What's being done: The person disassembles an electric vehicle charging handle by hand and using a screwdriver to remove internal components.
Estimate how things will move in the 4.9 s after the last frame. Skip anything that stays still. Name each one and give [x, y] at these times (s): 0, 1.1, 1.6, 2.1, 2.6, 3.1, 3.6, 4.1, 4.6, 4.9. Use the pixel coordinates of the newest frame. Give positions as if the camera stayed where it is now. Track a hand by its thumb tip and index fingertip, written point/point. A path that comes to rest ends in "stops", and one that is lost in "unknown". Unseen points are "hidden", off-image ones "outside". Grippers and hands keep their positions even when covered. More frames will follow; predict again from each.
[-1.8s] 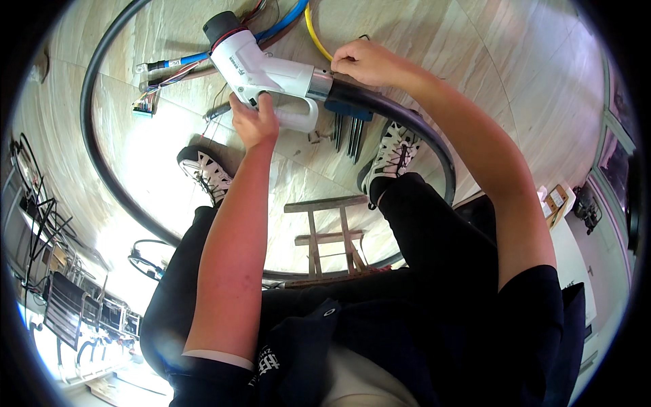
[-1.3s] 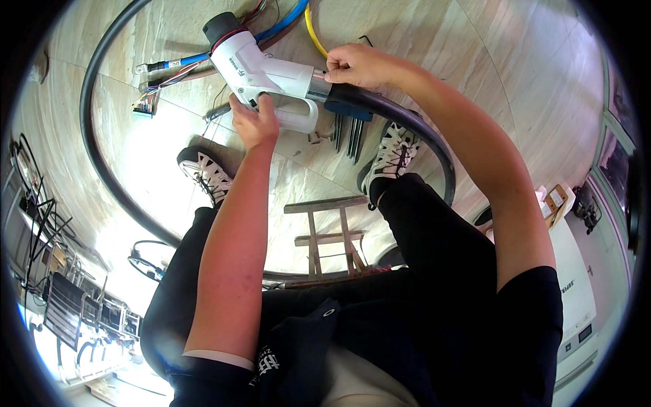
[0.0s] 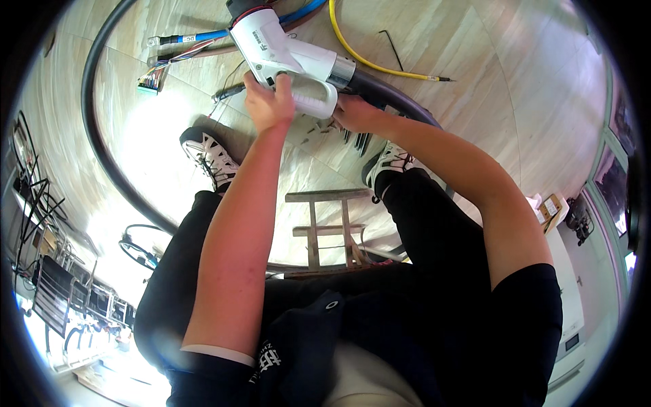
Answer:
white EV charging handle with black cable: [285, 56] [287, 43] [296, 32] [339, 16] [348, 13] [330, 20] [333, 36] stops
left hand: [282, 74]/[262, 71] [284, 58]/[248, 62] [311, 81]/[278, 23] [371, 22]/outside outside [380, 2]/outside [346, 20]/[348, 8] [342, 26]/[347, 16] [346, 19]/[353, 11] [346, 21]/[351, 13]
right hand: [327, 111]/[326, 108] [349, 84]/[352, 52] [346, 73]/[349, 47] [360, 57]/[361, 32] [372, 74]/[375, 48] [367, 71]/[373, 44] [373, 51]/[365, 42] [373, 53]/[365, 44] [353, 69]/[353, 42] [350, 74]/[344, 46]

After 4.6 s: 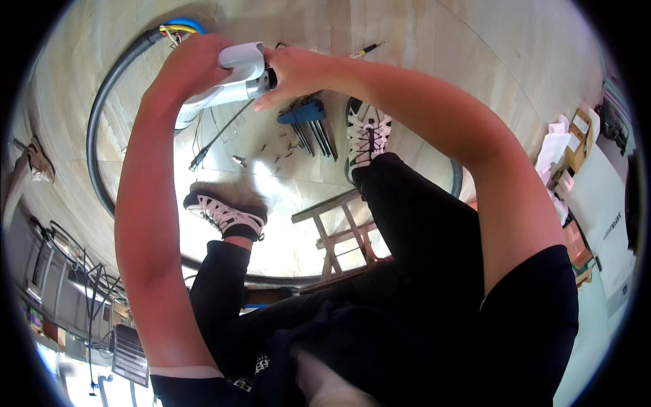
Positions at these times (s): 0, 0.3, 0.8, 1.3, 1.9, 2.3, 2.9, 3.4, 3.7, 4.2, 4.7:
white EV charging handle with black cable: [230, 84] [227, 88] [229, 78] [237, 71] [216, 71] [212, 76] [210, 72] [210, 72] [212, 66] [206, 68] [212, 71]
long screwdriver with dark handle: [218, 136] [218, 136] [218, 136] [218, 136] [218, 136] [216, 138] [270, 167] [265, 145] [257, 124] [240, 126] [243, 167]
left hand: [225, 68]/[229, 55] [226, 69]/[230, 57] [228, 59]/[231, 41] [226, 51]/[227, 29] [244, 103]/[235, 89] [231, 122]/[229, 118] [271, 105]/[270, 102] [260, 88]/[263, 87] [262, 70]/[267, 77] [254, 65]/[259, 68] [251, 101]/[257, 97]
right hand: [263, 101]/[257, 73] [263, 105]/[256, 79] [280, 88]/[280, 66] [296, 47]/[304, 41] [292, 57]/[301, 48] [294, 58]/[303, 50] [273, 129]/[287, 142] [271, 129]/[269, 144] [298, 81]/[299, 53] [287, 78]/[287, 57] [285, 76]/[289, 52]

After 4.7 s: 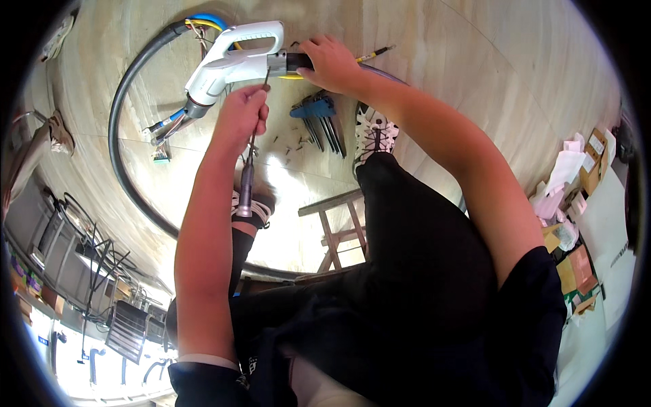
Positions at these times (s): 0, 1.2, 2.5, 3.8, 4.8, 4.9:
long screwdriver with dark handle: [251, 153] [223, 140] [223, 125] stops
left hand: [264, 93]/[271, 90] [241, 122]/[241, 118] [282, 58]/[284, 63] [289, 71]/[280, 59] [279, 69]/[279, 66] [277, 70]/[278, 68]
right hand: [299, 73]/[305, 51] [290, 74]/[298, 44] [291, 58]/[295, 50] [327, 98]/[333, 90] [312, 102]/[322, 87] [312, 102]/[321, 87]

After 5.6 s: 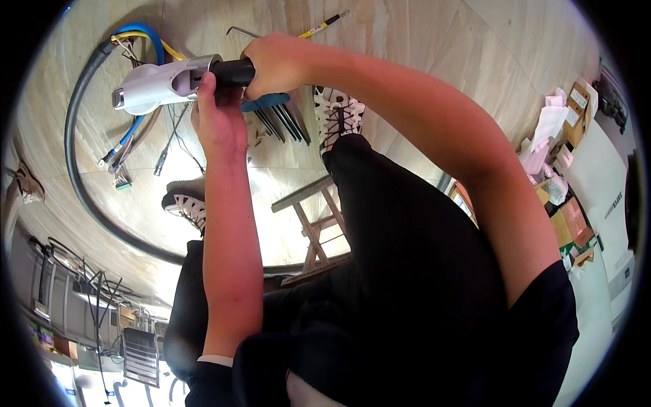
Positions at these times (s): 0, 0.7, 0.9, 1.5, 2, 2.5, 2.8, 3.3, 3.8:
left hand: [202, 76]/[212, 65] [200, 75]/[211, 64] [202, 77]/[212, 65] [206, 71]/[209, 69] [207, 73]/[207, 74] [206, 74]/[205, 71] [205, 77]/[206, 73] [203, 83]/[205, 76] [218, 70]/[214, 71]
right hand: [254, 97]/[259, 75] [251, 100]/[255, 77] [251, 99]/[255, 77] [251, 94]/[248, 69] [249, 95]/[246, 70] [250, 95]/[246, 70] [247, 94]/[244, 70] [247, 98]/[244, 74] [254, 91]/[254, 71]

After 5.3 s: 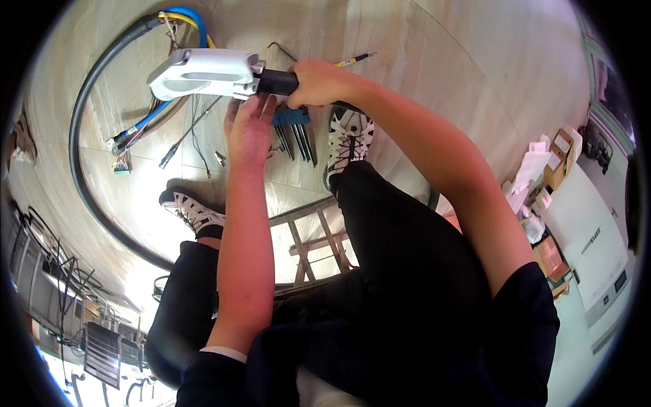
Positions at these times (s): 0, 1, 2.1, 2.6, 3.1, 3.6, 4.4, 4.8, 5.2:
white EV charging handle with black cable: [204, 74] [202, 75] [202, 74] [200, 80] stops
left hand: [250, 94]/[248, 81] [260, 69]/[249, 64] [255, 73]/[248, 74] [249, 78]/[245, 79] [248, 76]/[243, 79] [243, 76]/[248, 74] [234, 85]/[237, 83] [236, 85]/[241, 82] [251, 81]/[244, 80]

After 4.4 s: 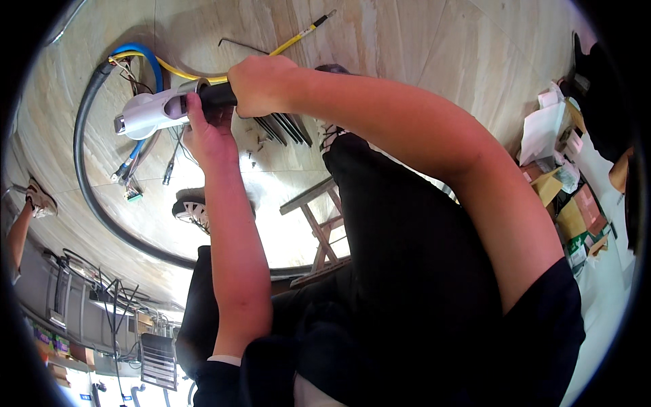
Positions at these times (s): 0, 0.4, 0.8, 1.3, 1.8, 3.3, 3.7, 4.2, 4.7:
left hand: [191, 97]/[199, 92] [192, 97]/[202, 89] [203, 89]/[204, 87] [204, 81]/[207, 83] [202, 88]/[207, 87] [179, 121]/[190, 99] [179, 121]/[201, 103] [191, 113]/[202, 100] [192, 101]/[203, 91]
right hand: [248, 104]/[247, 91] [248, 103]/[247, 87] [251, 99]/[251, 82] [251, 99]/[254, 79] [252, 101]/[253, 81] [249, 109]/[249, 93] stops

